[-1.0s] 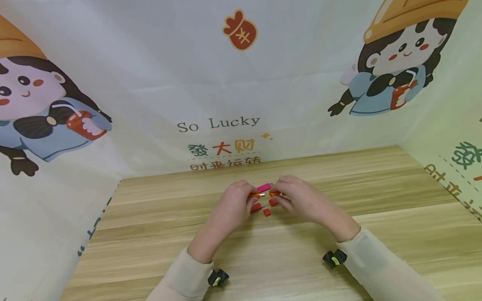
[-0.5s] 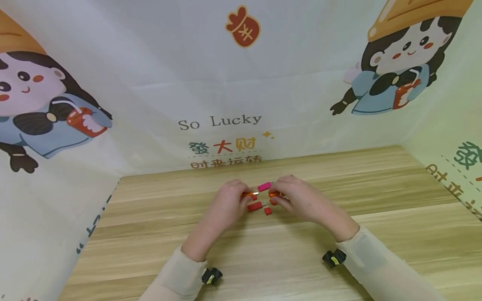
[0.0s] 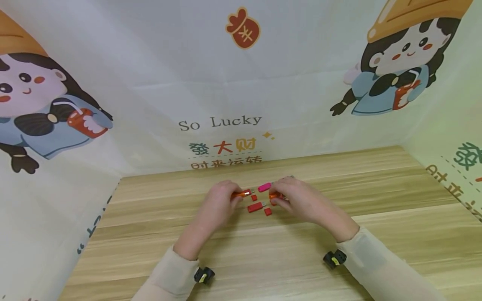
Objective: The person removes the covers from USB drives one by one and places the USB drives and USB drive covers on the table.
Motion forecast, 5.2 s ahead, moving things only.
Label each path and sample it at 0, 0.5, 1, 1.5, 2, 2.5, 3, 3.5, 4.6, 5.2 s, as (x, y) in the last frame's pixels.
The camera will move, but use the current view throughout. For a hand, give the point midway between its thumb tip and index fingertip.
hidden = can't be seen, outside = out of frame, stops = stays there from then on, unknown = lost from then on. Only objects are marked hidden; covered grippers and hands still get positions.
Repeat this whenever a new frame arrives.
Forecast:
orange USB drive: (240, 194) (231, 195) (229, 199) (230, 201) stops
orange USB drive cover: (273, 196) (272, 197) (272, 199) (272, 199) (270, 200) (268, 201) (267, 201) (264, 202) (243, 203) (236, 208)
left hand: (237, 193) (230, 194) (227, 197) (227, 198) (227, 199) (228, 200) (227, 198) (225, 194) (217, 187) (215, 187)
right hand: (263, 196) (263, 197) (263, 198) (263, 199) (262, 199) (260, 200) (260, 200) (257, 202) (238, 202) (232, 206)

